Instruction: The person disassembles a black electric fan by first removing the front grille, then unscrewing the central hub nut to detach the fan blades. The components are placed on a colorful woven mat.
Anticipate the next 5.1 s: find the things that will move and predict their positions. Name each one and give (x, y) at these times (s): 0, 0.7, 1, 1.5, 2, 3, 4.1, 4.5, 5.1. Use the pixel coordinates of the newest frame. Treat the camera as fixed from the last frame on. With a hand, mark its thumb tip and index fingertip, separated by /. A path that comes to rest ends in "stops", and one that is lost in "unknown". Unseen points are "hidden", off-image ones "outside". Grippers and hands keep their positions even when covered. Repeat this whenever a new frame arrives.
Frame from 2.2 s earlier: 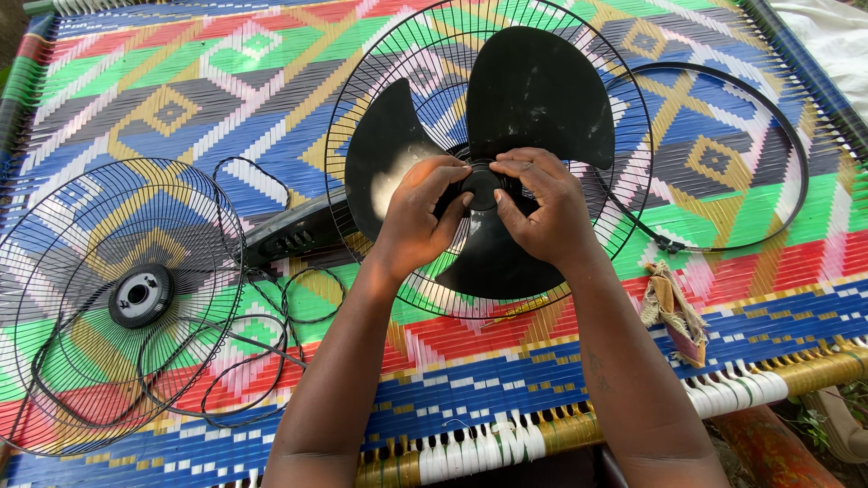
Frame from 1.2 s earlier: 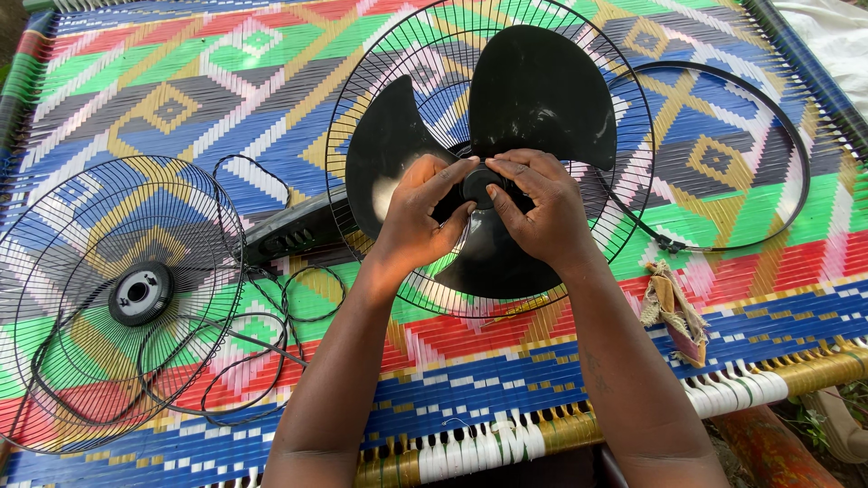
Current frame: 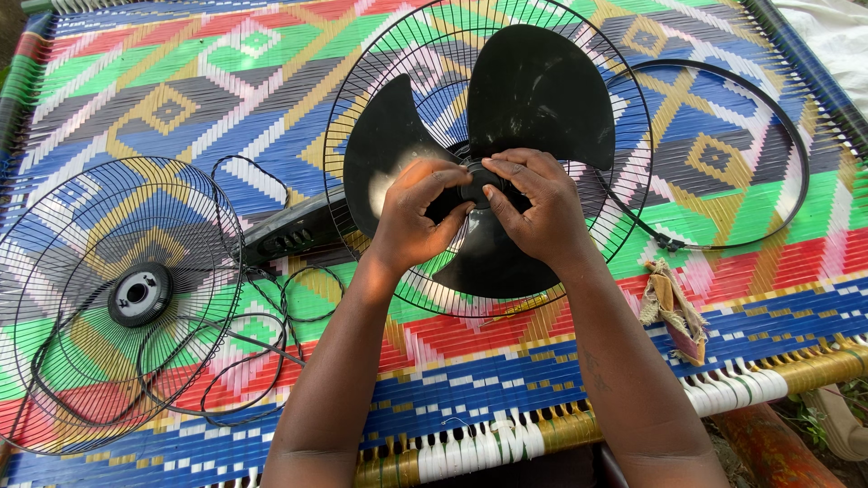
left hand: (472, 208)/(466, 182) (469, 199)/(458, 185) (477, 204)/(465, 166) (473, 198)/(465, 175) (480, 205)/(457, 205) (482, 205)/(457, 203) (484, 215)/(465, 178) (482, 218)/(469, 145) (483, 216)/(475, 160)
right hand: (486, 191)/(487, 163) (487, 191)/(486, 163) (486, 191)/(487, 164) (486, 193)/(486, 164) (486, 192)/(487, 164) (491, 197)/(489, 164) (484, 215)/(490, 162) (494, 209)/(492, 165) (500, 200)/(495, 168)

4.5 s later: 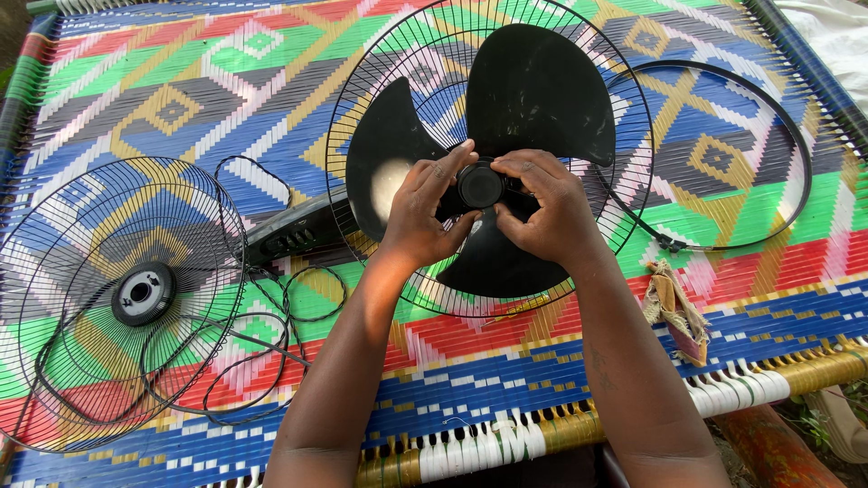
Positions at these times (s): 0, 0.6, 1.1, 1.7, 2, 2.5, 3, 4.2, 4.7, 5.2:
left hand: (483, 219)/(470, 146) (484, 216)/(476, 160) (474, 216)/(458, 191) (474, 227)/(450, 217) (476, 230)/(450, 226) (480, 222)/(466, 170) (473, 214)/(475, 163) (469, 219)/(461, 152) stops
right hand: (495, 210)/(493, 166) (501, 201)/(496, 169) (502, 203)/(497, 168) (490, 220)/(486, 166) (482, 219)/(487, 163) (478, 216)/(486, 166) (478, 217)/(486, 163) (473, 221)/(493, 170) (480, 216)/(500, 172) (486, 213)/(502, 179)

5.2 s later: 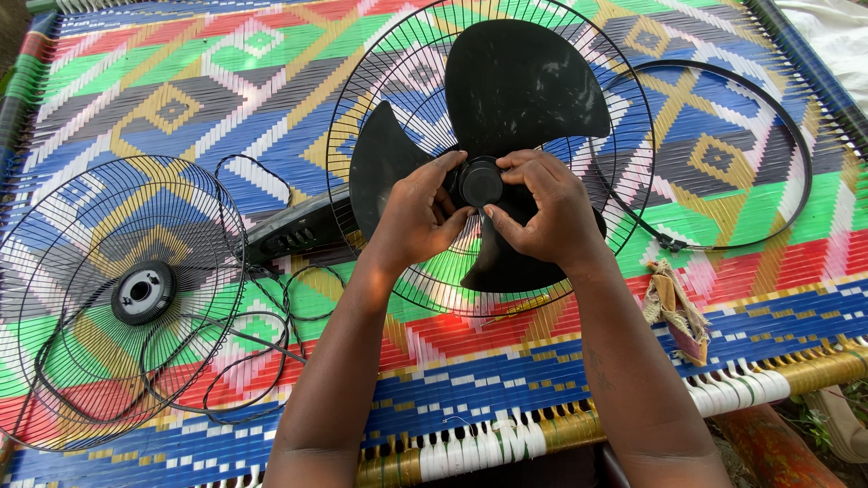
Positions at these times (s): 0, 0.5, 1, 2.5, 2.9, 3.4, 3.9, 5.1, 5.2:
left hand: (471, 216)/(463, 152) (453, 208)/(460, 150) (472, 215)/(460, 153) (453, 214)/(458, 152) (459, 219)/(458, 153) (452, 218)/(462, 154) (444, 220)/(452, 151) (449, 239)/(440, 233) (452, 231)/(443, 219)
right hand: (487, 211)/(504, 178) (485, 212)/(505, 176) (485, 213)/(500, 175) (478, 216)/(511, 182) (480, 218)/(487, 162) (476, 216)/(491, 166) stops

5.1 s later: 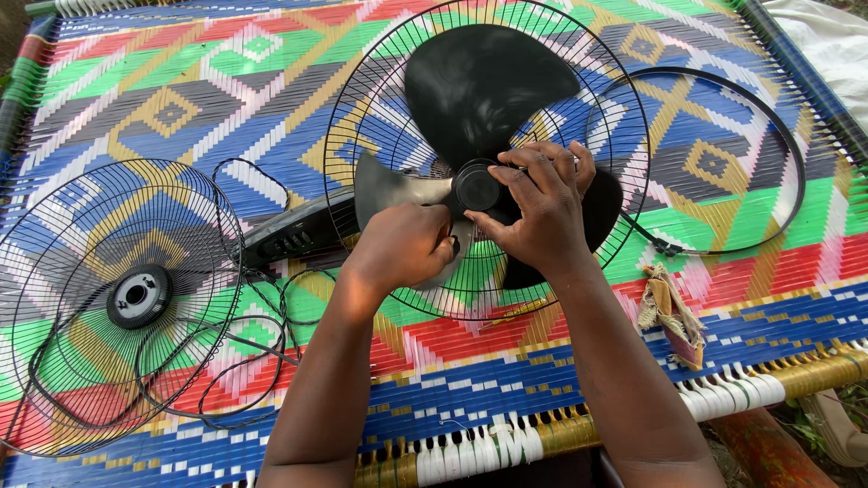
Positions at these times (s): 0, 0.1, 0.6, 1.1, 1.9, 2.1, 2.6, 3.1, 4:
left hand: (446, 243)/(437, 237) (449, 235)/(440, 224) (448, 206)/(440, 178) (440, 209)/(441, 156) (452, 251)/(425, 183) (459, 258)/(438, 228) (448, 238)/(428, 163) (455, 262)/(431, 193) (457, 262)/(423, 172)

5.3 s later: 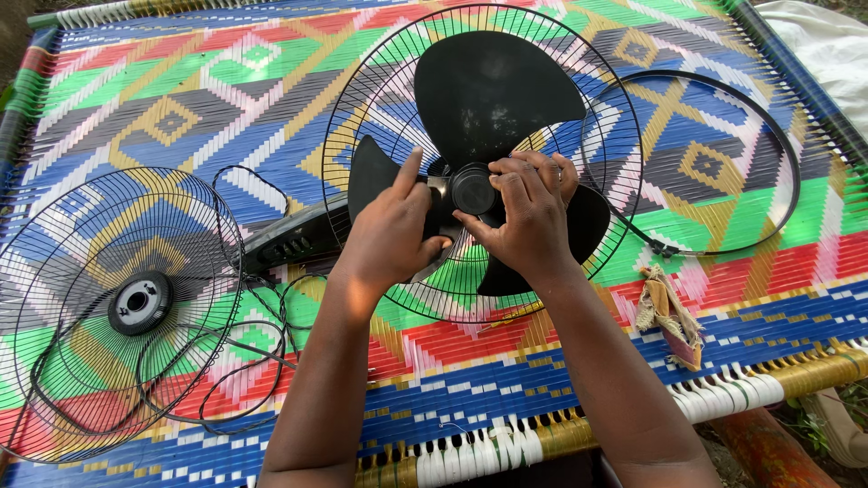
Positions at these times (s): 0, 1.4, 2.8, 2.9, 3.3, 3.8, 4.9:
round black hub nut: (473, 191) (473, 192) (507, 174) (515, 168) (563, 164) (676, 129) (602, 216)
left hand: (446, 247)/(422, 207) (441, 241)/(436, 172) (450, 217)/(441, 195) (449, 217)/(438, 196) (449, 215)/(437, 195) (444, 211)/(431, 189) (442, 211)/(428, 191)
right hand: (457, 215)/(491, 183) (457, 215)/(490, 180) (487, 191)/(533, 168) (495, 186)/(541, 163) (606, 165)/(550, 150) (708, 145)/(677, 120) (587, 241)/(599, 206)

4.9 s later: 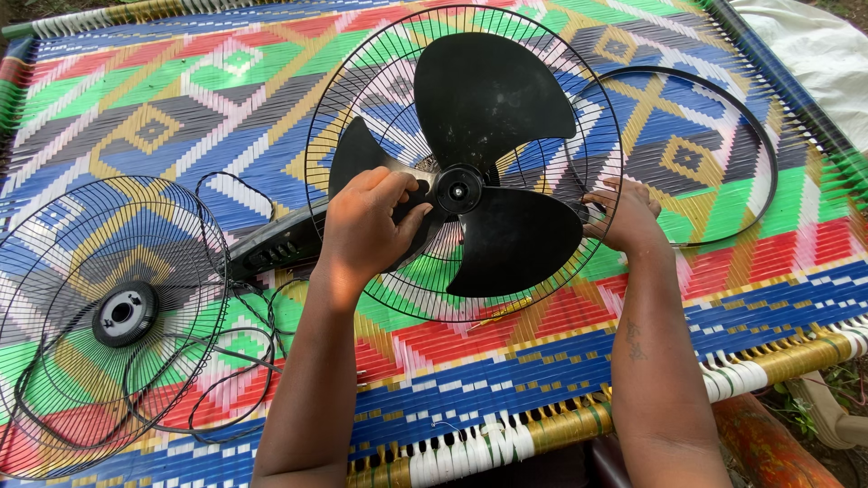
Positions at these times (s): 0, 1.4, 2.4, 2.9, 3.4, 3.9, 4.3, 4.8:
left hand: (426, 211)/(411, 191) (464, 233)/(432, 171) (462, 210)/(434, 182) (466, 208)/(436, 195) (467, 210)/(435, 199) (461, 208)/(433, 197) (452, 197)/(432, 195) (465, 205)/(432, 196)
right hand: (574, 236)/(585, 201) (469, 225)/(488, 180) (472, 225)/(489, 186) (473, 227)/(486, 190) (476, 228)/(484, 191) (467, 233)/(485, 183) (457, 209)/(497, 194) (460, 207)/(497, 193)

